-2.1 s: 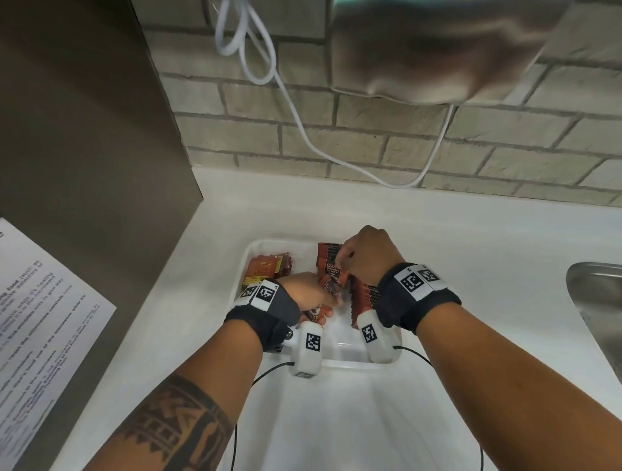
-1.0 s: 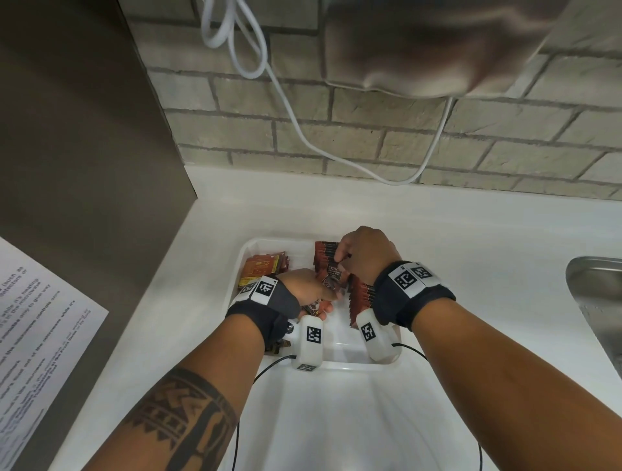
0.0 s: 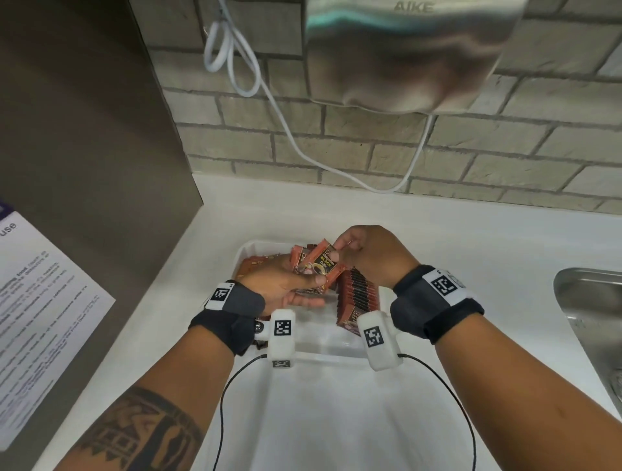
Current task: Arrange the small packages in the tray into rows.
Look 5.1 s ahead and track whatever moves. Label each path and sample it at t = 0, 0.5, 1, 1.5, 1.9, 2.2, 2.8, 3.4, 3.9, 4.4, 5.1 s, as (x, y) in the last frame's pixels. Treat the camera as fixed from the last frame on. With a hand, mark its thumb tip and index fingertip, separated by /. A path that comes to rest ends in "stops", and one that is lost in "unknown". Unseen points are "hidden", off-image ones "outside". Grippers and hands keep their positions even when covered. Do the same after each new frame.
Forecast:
small bunch of red coffee sachets: (303, 264) (293, 277) (304, 314) (308, 310) (307, 310) (304, 301) (291, 277) (304, 315) (307, 312) (307, 312) (316, 260)
red coffee sachet: (324, 260) (329, 258) (320, 278) (320, 277) (321, 275) hidden hidden hidden hidden hidden hidden
red coffee sachet: hidden hidden hidden hidden hidden (315, 277) (321, 263) (319, 283) (320, 281) (320, 281) hidden
left hand: (325, 283)/(331, 270) (315, 290)/(311, 287) (320, 307)/(314, 311) (326, 305)/(314, 308) (327, 302)/(319, 304) (320, 300)/(322, 299) (310, 295)/(307, 290) (324, 308)/(321, 308) (326, 303)/(324, 301) (326, 304)/(324, 303) (325, 285)/(333, 273)
right hand: (332, 254)/(335, 251) (340, 241)/(336, 243) (331, 262)/(327, 269) (331, 267)/(321, 274) (332, 263)/(324, 261) (324, 266)/(325, 261) (343, 251)/(332, 256) (333, 271)/(325, 278) (335, 271)/(329, 277) (331, 276)/(328, 272) (318, 250)/(324, 247)

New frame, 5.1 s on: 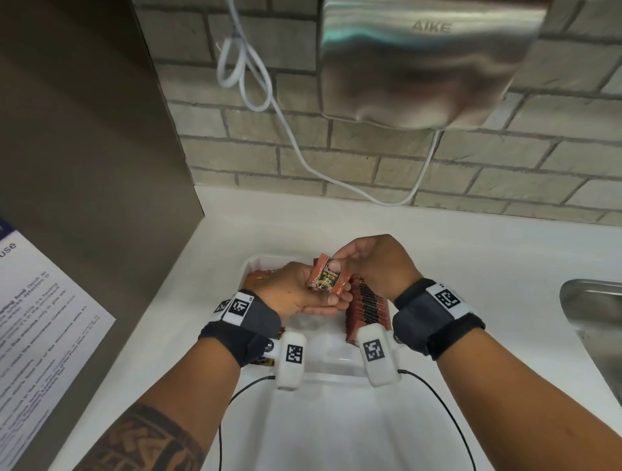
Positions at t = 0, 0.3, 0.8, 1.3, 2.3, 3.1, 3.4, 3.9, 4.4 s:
small bunch of red coffee sachets: (328, 277) (325, 277) (332, 296) (333, 296) (334, 294) (334, 295) (334, 294) (337, 295) (330, 297)
left hand: (337, 302)/(344, 289) (335, 310)/(323, 309) (334, 323)/(335, 321) (335, 318)/(333, 311) (338, 316)/(343, 318) (332, 317)/(335, 323) (333, 315)/(339, 317) (335, 317)/(330, 322) (314, 305)/(303, 317)
right hand: (329, 266)/(336, 263) (329, 258)/(330, 262) (339, 283)/(331, 295) (339, 283)/(330, 291) (345, 285)/(336, 286) (345, 283)/(340, 281) (346, 282)/(340, 281) (351, 284)/(341, 289) (350, 280)/(340, 287)

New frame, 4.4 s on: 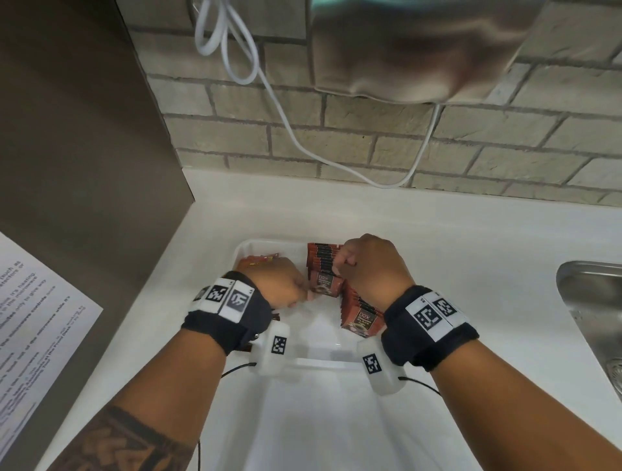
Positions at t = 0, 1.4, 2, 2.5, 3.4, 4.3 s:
stack of orange and yellow sachets: (255, 260) (236, 265) (226, 250) (190, 251) (267, 268) (317, 276)
left hand: (308, 291)/(297, 303) (225, 277)/(228, 257) (227, 236)/(231, 230) (194, 237)/(199, 232) (252, 246)/(249, 242) (321, 260)/(317, 242)
right hand: (345, 265)/(334, 273) (246, 257)/(254, 254) (260, 234)/(266, 256) (238, 271)/(251, 265) (277, 269)/(286, 258) (352, 280)/(331, 264)

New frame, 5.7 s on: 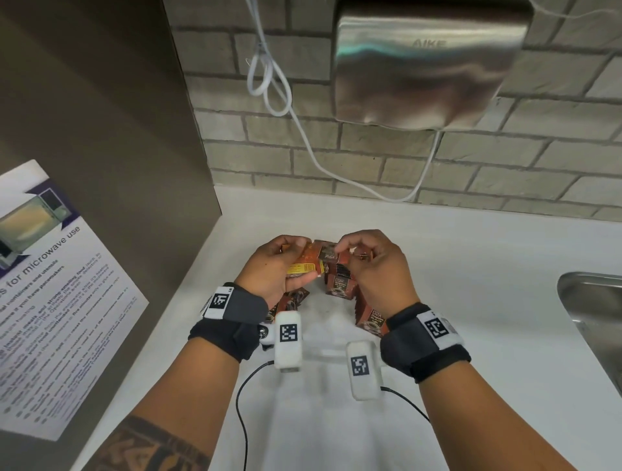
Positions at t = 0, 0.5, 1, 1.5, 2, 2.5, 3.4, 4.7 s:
stack of orange and yellow sachets: (307, 260) (311, 256) (319, 245) (317, 247) (304, 251) (311, 247) (316, 254) (314, 252)
left hand: (305, 239)/(309, 242) (327, 254)/(322, 241) (337, 260)/(331, 239) (326, 243)/(322, 230) (305, 241)/(311, 235) (322, 247)/(318, 232) (334, 260)/(329, 246) (320, 251)/(307, 237)
right hand: (343, 257)/(337, 250) (334, 249)/(343, 237) (325, 306)/(312, 284) (326, 254)/(334, 240) (346, 240)/(348, 230) (356, 232)/(349, 232) (325, 282)/(317, 266) (337, 258)/(338, 241)

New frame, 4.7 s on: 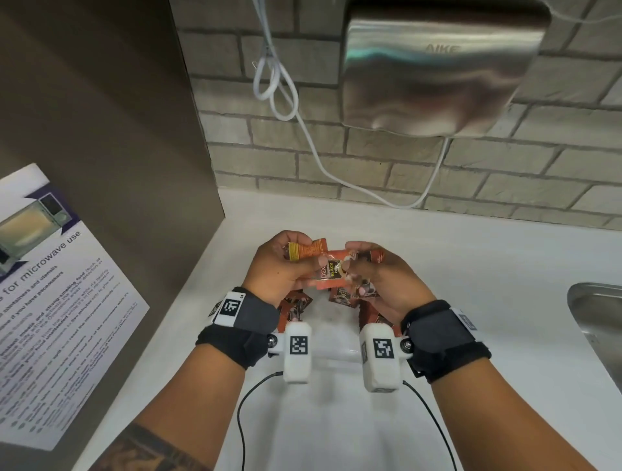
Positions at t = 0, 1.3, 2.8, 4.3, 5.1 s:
stack of orange and yellow sachets: (319, 260) (348, 261) (333, 255) (335, 318) (338, 317)
left hand: (325, 259)/(312, 244) (340, 275)/(328, 248) (353, 252)/(364, 241) (348, 326)/(338, 329) (353, 322)/(340, 328)
right hand: (342, 267)/(343, 249) (334, 255)/(334, 246) (360, 253)/(363, 234) (357, 282)/(351, 289) (359, 290)/(352, 291)

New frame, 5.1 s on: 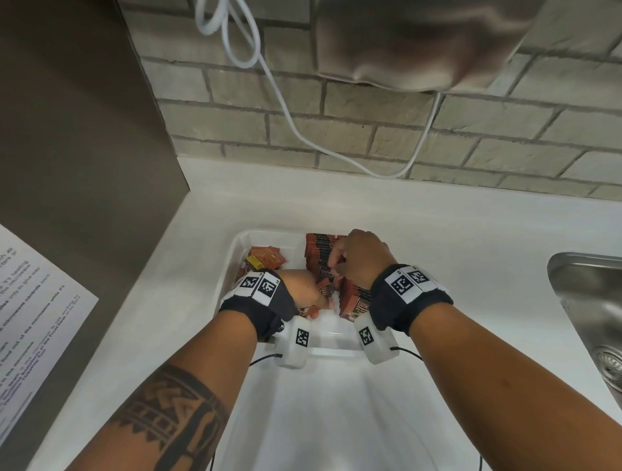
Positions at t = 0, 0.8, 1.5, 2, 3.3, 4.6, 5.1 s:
stack of orange and yellow sachets: (317, 299) (306, 274) (291, 290) (320, 298) (309, 269) (318, 297) (320, 297)
red coffee sachet: hidden (315, 270) (325, 278) (325, 273) hidden hidden hidden
left hand: (332, 305)/(319, 310) (326, 290)/(327, 278) (309, 312)/(292, 305) (330, 309)/(319, 310) (328, 298)/(332, 276) (326, 310)/(322, 307) (327, 314)/(322, 311)
right hand: (339, 270)/(330, 272) (325, 269)/(328, 265) (339, 266)/(332, 273) (338, 269)/(330, 277) (328, 253)/(328, 254) (336, 269)/(330, 278) (338, 270)/(332, 273)

